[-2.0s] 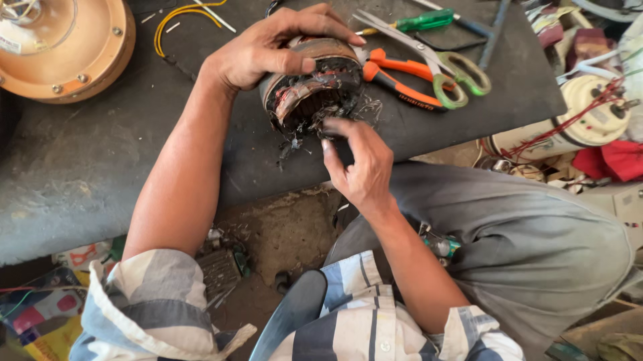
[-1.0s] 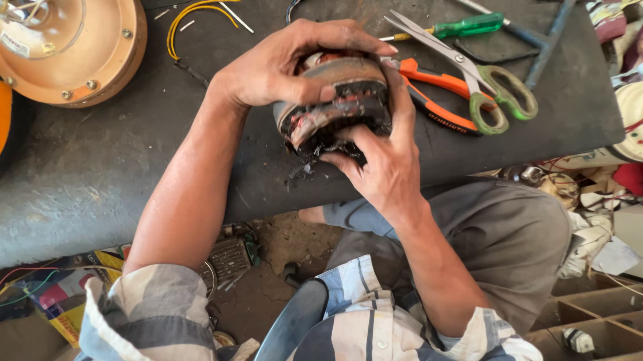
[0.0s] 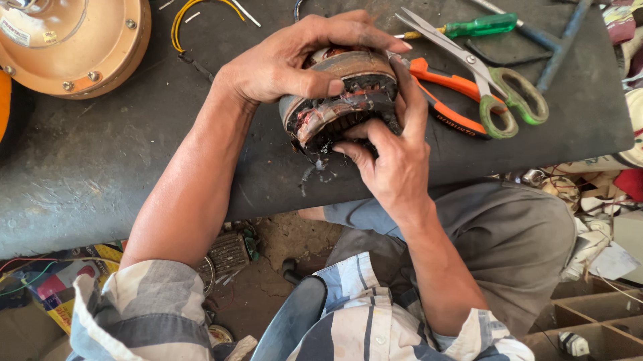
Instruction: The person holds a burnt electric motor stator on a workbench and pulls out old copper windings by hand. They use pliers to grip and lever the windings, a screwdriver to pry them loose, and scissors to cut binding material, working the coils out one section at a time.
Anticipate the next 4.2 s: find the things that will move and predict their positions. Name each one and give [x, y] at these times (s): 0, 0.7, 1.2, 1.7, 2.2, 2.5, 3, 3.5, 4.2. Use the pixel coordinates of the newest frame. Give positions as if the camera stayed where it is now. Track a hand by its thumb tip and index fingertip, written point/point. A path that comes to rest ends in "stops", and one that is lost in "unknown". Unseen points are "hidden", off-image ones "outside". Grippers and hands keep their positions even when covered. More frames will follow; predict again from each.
burnt motor stator: [340, 98] [338, 87] [338, 83] [337, 79] stops
scrap of charred binding: [313, 169] [312, 161] [316, 158] [316, 155] [318, 151] [314, 153] hidden hidden hidden
left hand: [338, 101]/[392, 54] [333, 64]/[383, 21] [334, 48]/[384, 8] [333, 41]/[386, 1] [328, 40]/[380, 8] stops
right hand: [332, 143]/[352, 128] [326, 150]/[332, 143] [341, 167]/[348, 164] [326, 173]/[319, 166] [346, 177]/[334, 167] [324, 168]/[339, 137] [289, 172]/[273, 149] [328, 183]/[329, 163] [377, 167]/[377, 156]

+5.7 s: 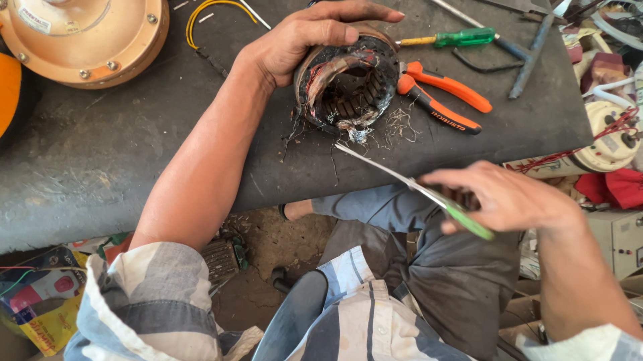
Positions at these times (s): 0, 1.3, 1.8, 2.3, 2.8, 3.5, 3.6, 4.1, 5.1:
burnt motor stator: [348, 80] [347, 83] [350, 100] stops
green-handled scissors: [427, 193] [510, 97] [475, 74] stops
left hand: [352, 44]/[395, 14] [345, 58]/[398, 24] [349, 113]/[407, 51] [350, 116]/[406, 49] [351, 118]/[406, 47] [348, 112]/[400, 45] [346, 112]/[398, 45] [347, 118]/[404, 48] [346, 116]/[406, 55]
right hand: [437, 237]/[420, 184] [505, 140]/[535, 87] [377, 159]/[387, 150] [351, 165]/[357, 157] [351, 157]/[362, 133] [341, 148]/[353, 135] [341, 145]/[352, 136] [326, 154]/[345, 146] [334, 157]/[340, 151]

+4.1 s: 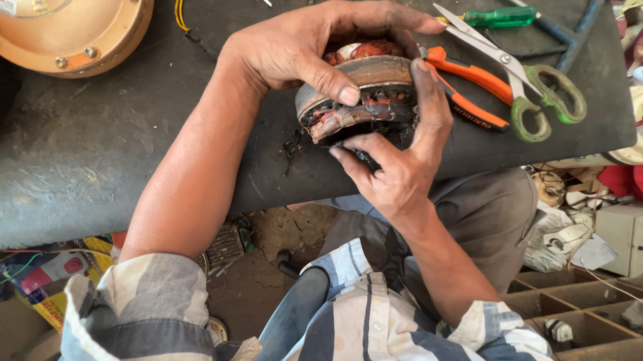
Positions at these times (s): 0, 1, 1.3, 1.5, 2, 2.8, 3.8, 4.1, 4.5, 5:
burnt motor stator: [358, 92] [357, 93] [361, 90] [364, 91] [351, 87] [347, 92] [345, 91] [345, 92] [344, 95] [342, 89]
orange-handled pliers: [451, 76] [451, 76] [451, 76] [451, 76] [451, 76] [457, 59] [503, 168] [519, 181] [492, 179] [441, 169]
left hand: [357, 113]/[426, 30] [355, 110]/[428, 38] [374, 99]/[434, 42] [385, 98]/[432, 44] [374, 92]/[421, 35] [345, 115]/[417, 33] [341, 110]/[409, 31] [338, 111]/[407, 33] [331, 121]/[409, 32] [336, 99]/[393, 45]
right hand: [333, 147]/[353, 139] [342, 150]/[348, 144] [347, 148]/[361, 140] [362, 140]/[374, 134] [474, 114]/[486, 95] [464, 85]/[490, 82] [497, 174]/[478, 145] [472, 158]/[484, 136] [464, 175]/[491, 156] [450, 191]/[437, 175]

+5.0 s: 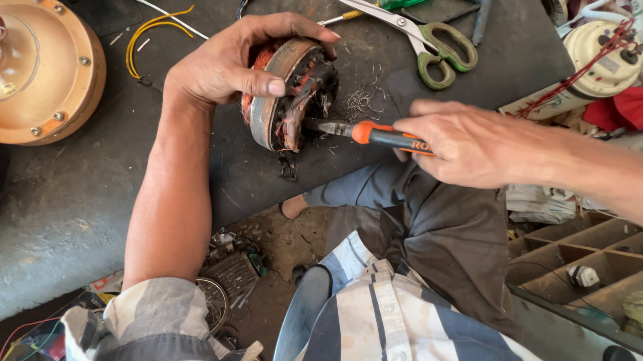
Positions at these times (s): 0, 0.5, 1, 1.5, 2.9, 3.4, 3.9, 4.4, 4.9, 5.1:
burnt motor stator: [288, 93] [287, 95] [284, 97] [289, 101] [290, 101] [280, 93] [287, 101] [286, 103] [291, 105] [291, 108]
orange-handled pliers: [376, 134] [374, 138] [366, 128] [366, 137] [360, 136] [354, 135] [375, 131] [368, 136] [361, 165] [358, 170]
left hand: [282, 102]/[325, 44] [280, 107]/[323, 46] [272, 112]/[321, 46] [277, 115]/[321, 61] [278, 112]/[325, 64] [250, 83]/[304, 49] [272, 105]/[323, 65] [276, 106]/[322, 70] [285, 115]/[327, 82] [282, 120]/[328, 87]
right hand: [422, 162]/[407, 150] [405, 173]/[412, 152] [416, 148]/[406, 129] [399, 173]/[396, 175] [396, 166]/[378, 142] [377, 175]/[362, 173] [416, 169]/[407, 145] [417, 156]/[402, 141] [384, 206]/[372, 199] [374, 211]/[362, 204]

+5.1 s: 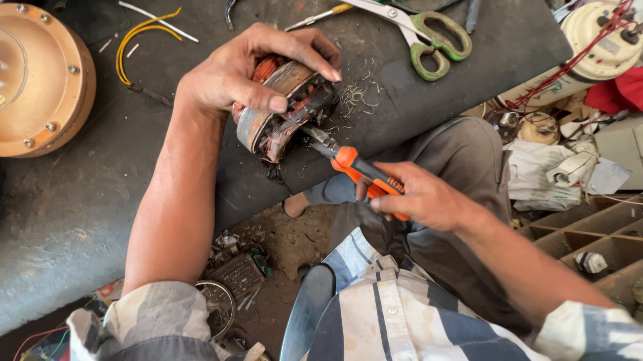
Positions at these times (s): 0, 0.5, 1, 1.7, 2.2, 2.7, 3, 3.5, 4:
burnt motor stator: [284, 106] [283, 100] [282, 98] [283, 95] [281, 93] [283, 97] [288, 98] [278, 92] [316, 67]
orange-handled pliers: [355, 165] [352, 166] [375, 151] [359, 159] [364, 150] [366, 146] [359, 161] [388, 145] [432, 164]
left hand: [276, 119]/[320, 84] [267, 103]/[312, 66] [275, 101]/[318, 65] [277, 97]/[320, 63] [277, 92]/[319, 61] [280, 98]/[321, 64] [287, 98]/[325, 66] [276, 78]/[309, 47] [304, 52]/[302, 13]
right hand: [374, 207]/[362, 200] [367, 209]/[351, 195] [411, 189]/[393, 155] [377, 198]/[358, 175] [385, 194]/[382, 159] [411, 177]/[392, 154] [375, 200]/[361, 176] [408, 187]/[414, 167] [454, 204]/[434, 182]

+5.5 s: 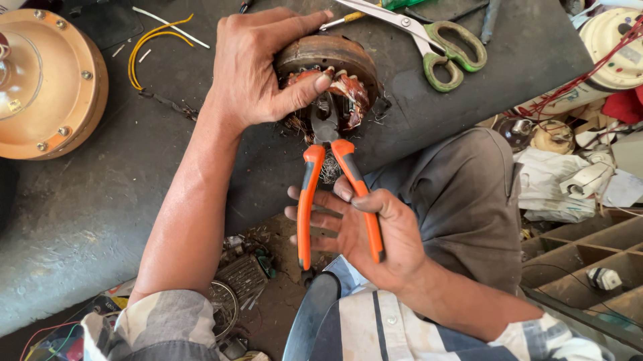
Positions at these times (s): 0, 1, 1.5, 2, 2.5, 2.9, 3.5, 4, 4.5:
burnt motor stator: [327, 84] [323, 74] [319, 84] [306, 82] [271, 59] [273, 62] [273, 62] [296, 77] [306, 74]
orange-handled pliers: [331, 162] [347, 191] [318, 229] [382, 236] [435, 83] [407, 64] stops
bundle of cut winding wires: [325, 158] [317, 136] [287, 181] [319, 186] [287, 161] [273, 177] [331, 118] [364, 93] [436, 73]
left hand: [325, 83]/[317, 18] [318, 62]/[313, 16] [320, 76]/[314, 42] [306, 70]/[298, 31] [271, 23]/[255, 2] [271, 27]/[258, 13] [273, 25]/[268, 6] [297, 44]/[299, 19] [308, 43]/outside
right hand: [359, 201]/[348, 202] [363, 235]/[352, 206] [348, 275]/[330, 235] [420, 277]/[371, 236] [445, 132]/[455, 101] [295, 181]/[265, 152] [321, 118]/[311, 118] [358, 92]/[346, 87] [420, 72]/[409, 82]

